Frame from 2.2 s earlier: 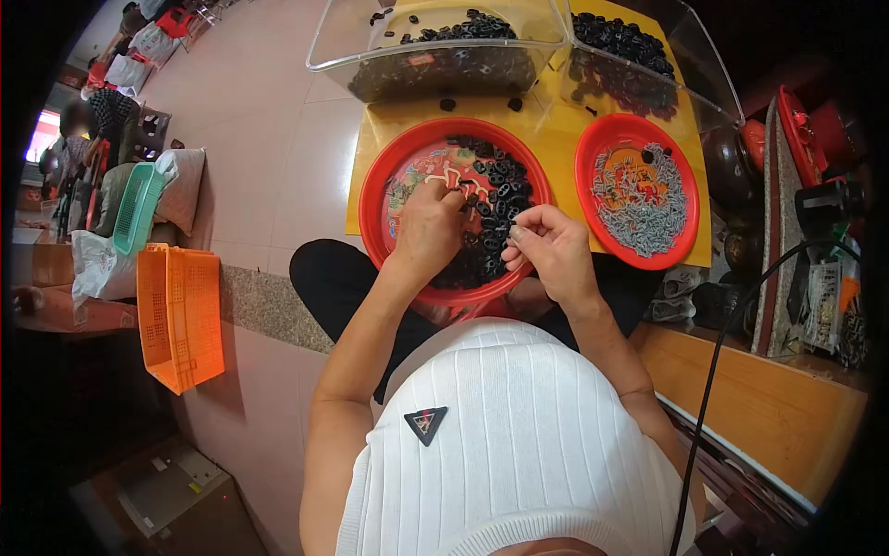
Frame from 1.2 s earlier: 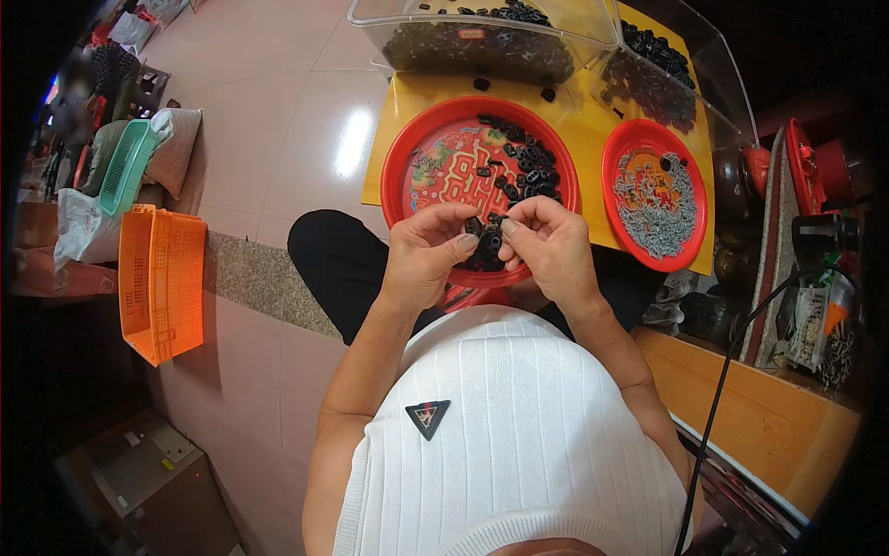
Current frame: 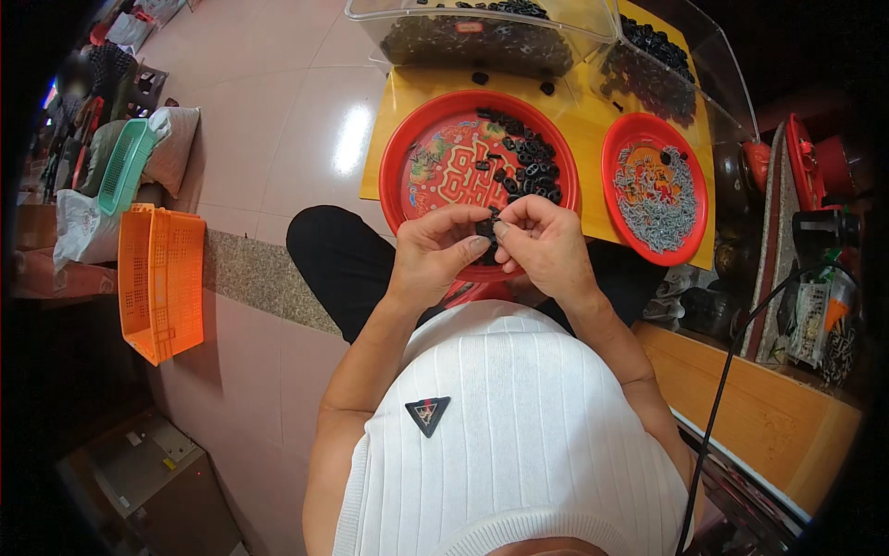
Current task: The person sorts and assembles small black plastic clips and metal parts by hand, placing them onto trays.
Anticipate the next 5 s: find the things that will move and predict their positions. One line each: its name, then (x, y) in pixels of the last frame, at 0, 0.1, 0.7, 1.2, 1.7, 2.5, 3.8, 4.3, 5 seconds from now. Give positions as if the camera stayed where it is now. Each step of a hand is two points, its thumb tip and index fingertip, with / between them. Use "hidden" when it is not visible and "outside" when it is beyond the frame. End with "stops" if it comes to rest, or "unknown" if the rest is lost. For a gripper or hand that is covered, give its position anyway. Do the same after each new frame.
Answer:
left hand: (487, 243)/(487, 213) (484, 243)/(487, 212) (486, 244)/(495, 219) (479, 230)/(485, 201) (465, 239)/(462, 204) (407, 208)/(412, 197) (422, 175)/(432, 165) (463, 192)/(464, 186) (441, 194)/(442, 197)
right hand: (498, 225)/(499, 223) (497, 226)/(498, 223) (498, 235)/(495, 230) (495, 219)/(486, 216) (550, 161)/(544, 165) (529, 180)/(532, 170) (509, 181)/(511, 174) (474, 202)/(465, 204) (479, 187)/(473, 187)

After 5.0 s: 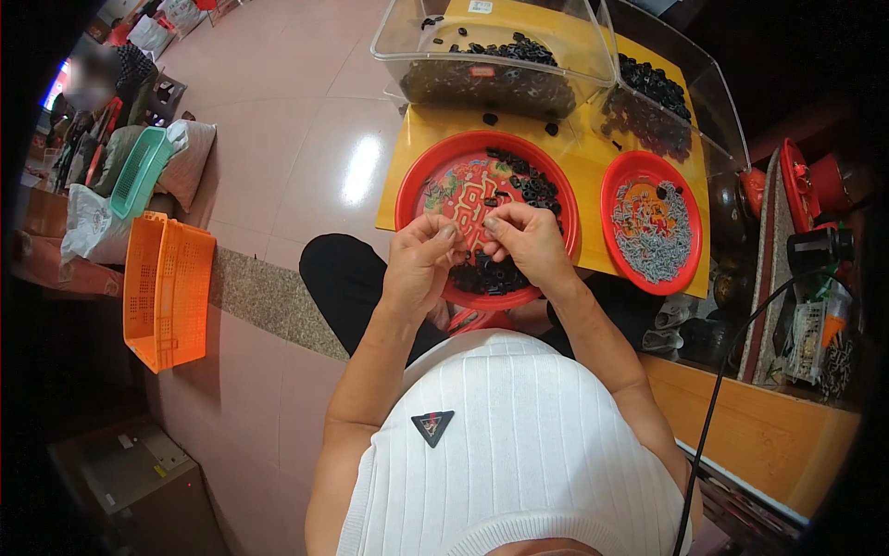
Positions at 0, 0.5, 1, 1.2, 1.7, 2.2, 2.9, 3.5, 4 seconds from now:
small black plastic clip insert: (485, 222) (495, 243) (486, 242) (485, 242) (487, 247) (528, 222) (558, 234) (517, 243) (505, 249)
small metal spring: (456, 228) (466, 231) (471, 236) (473, 238) (480, 245) hidden hidden hidden hidden
left hand: (452, 227)/(452, 229) (460, 231)/(456, 210) (462, 236)/(457, 218) (464, 238)/(459, 221) (474, 243)/(464, 232) (462, 210)/(470, 205) (504, 228)/(515, 214) (485, 254)/(489, 229) (477, 260)/(484, 235)
right hand: (486, 221)/(480, 221) (500, 234)/(494, 236) (486, 247)/(486, 243) (486, 247)/(485, 246) (487, 251)/(486, 254) (528, 223)/(526, 225) (559, 235)/(556, 234) (519, 247)/(516, 244) (504, 254)/(505, 252)

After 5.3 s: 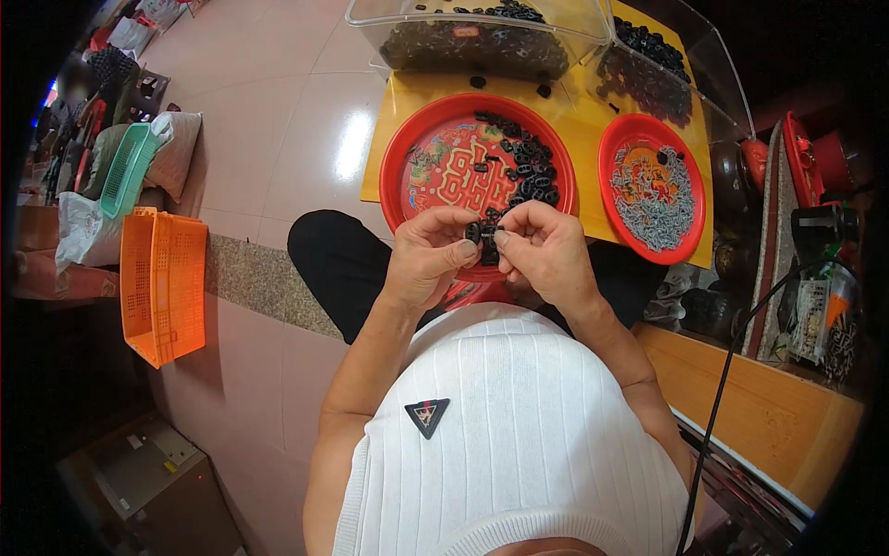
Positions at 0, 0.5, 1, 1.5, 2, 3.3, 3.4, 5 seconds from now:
left hand: (469, 248)/(471, 216) (483, 250)/(480, 219) (488, 251)/(485, 219) (493, 256)/(491, 225) (495, 254)/(494, 228) (357, 252)/(351, 245) (357, 254)/(352, 247) (451, 158)/(449, 149)
right hand: (499, 235)/(499, 231) (498, 234)/(502, 234) (494, 235)/(495, 232) (502, 240)/(498, 235) (497, 238)/(496, 237) (557, 176)/(552, 177) (554, 181)/(551, 180) (510, 186)/(502, 171)

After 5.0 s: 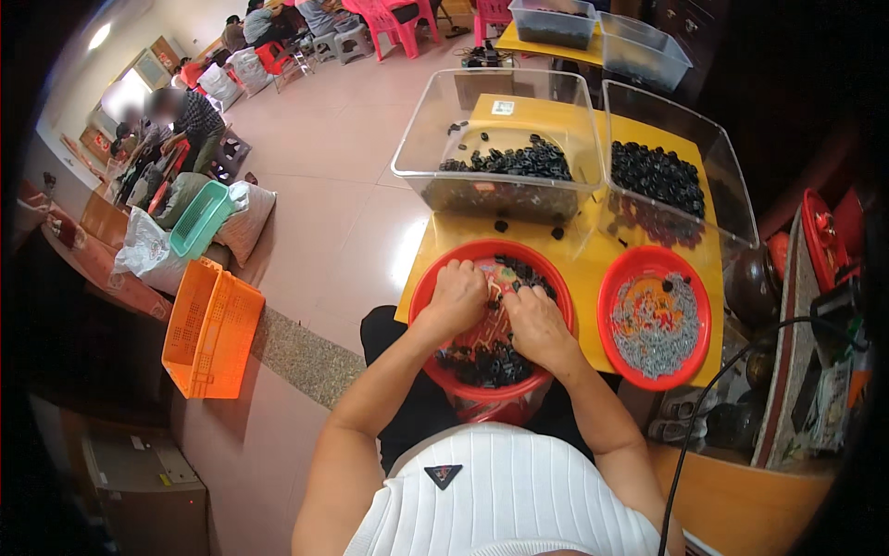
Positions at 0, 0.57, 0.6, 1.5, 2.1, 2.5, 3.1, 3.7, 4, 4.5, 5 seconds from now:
small black plastic clip insert: hidden (508, 276) (510, 275) (472, 288) (477, 293) (481, 296) (508, 283) (529, 275) (508, 285) (491, 292) (498, 295)
small metal spring: hidden (481, 268) (477, 271) (463, 284) (466, 291) (475, 296) hidden hidden hidden hidden hidden
black oval plastic clip shell: hidden hidden hidden hidden hidden hidden hidden (510, 317) (492, 296) (487, 290) (484, 292)
left hand: (475, 292)/(475, 283) (477, 274)/(477, 267) (476, 275)/(475, 268) (454, 288)/(455, 271) (459, 294)/(458, 278) (469, 299)/(469, 284) (491, 300)/(488, 281) (506, 324)/(508, 314) (490, 304)/(490, 296) (483, 292)/(485, 273) (480, 299)/(485, 279)
right hand: (521, 320)/(514, 307) (517, 286)/(514, 270) (521, 285)/(519, 267) (476, 291)/(473, 286) unknown

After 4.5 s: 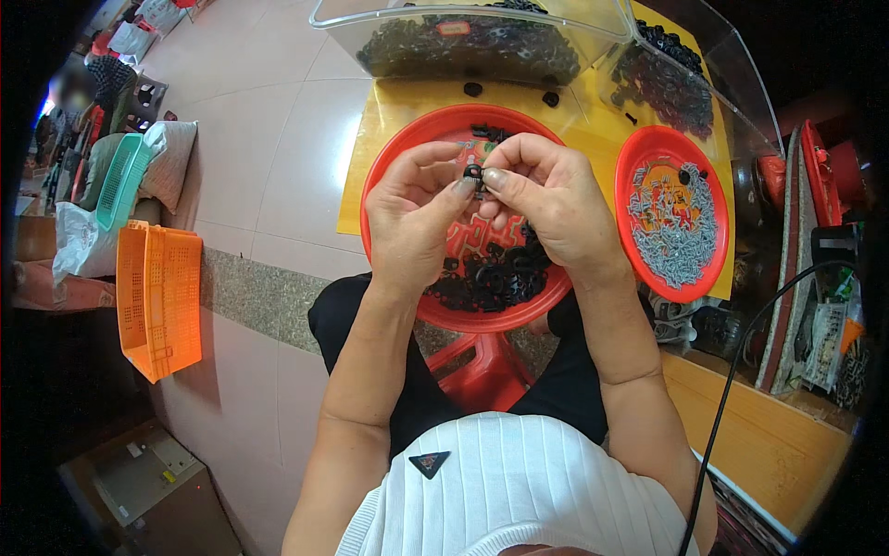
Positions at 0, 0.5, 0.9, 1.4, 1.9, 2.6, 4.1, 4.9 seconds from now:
small black plastic clip insert: (482, 175) (491, 181) (489, 178) (487, 179) (486, 187) (485, 187) (491, 196) (486, 187)
black oval plastic clip shell: (472, 174) (467, 177) (469, 178) (477, 183) (475, 186) (476, 186) (481, 195) (478, 187)
left hand: (467, 177)/(466, 148) (463, 188)/(467, 157) (466, 194)/(470, 160) (479, 199)/(480, 165) (474, 202)/(475, 166) (476, 200)/(477, 166) (482, 207)/(487, 176) (478, 206)/(478, 165)
right hand: (489, 170)/(487, 172) (500, 169)/(501, 172) (500, 175)/(498, 177) (498, 177)/(496, 178) (493, 180)/(490, 179) (492, 179)/(490, 182) (495, 191)/(494, 184) (490, 189)/(489, 188)

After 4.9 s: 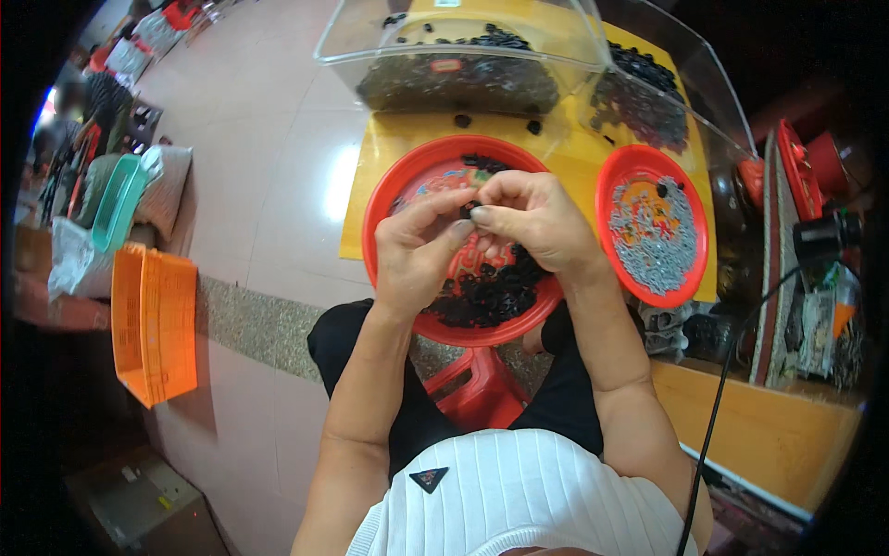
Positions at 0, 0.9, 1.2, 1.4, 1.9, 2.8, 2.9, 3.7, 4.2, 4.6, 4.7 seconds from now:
small black plastic clip insert: hidden (470, 218) (470, 218) hidden hidden (467, 194) (463, 195) (470, 199) stops
left hand: (468, 227)/(467, 190) (422, 217)/(425, 210) (425, 215)/(423, 206) (419, 213)/(426, 203) (422, 213)/(424, 200) (444, 200)/(445, 189) (447, 203)/(449, 193) (454, 204)/(457, 198) stops
right hand: (479, 211)/(478, 210) (520, 187)/(523, 180) (493, 206)/(488, 194) (476, 219)/(469, 210) (473, 211)/(473, 201) (476, 182)/(470, 183) (476, 186)/(468, 188) (479, 199)/(475, 200) stops

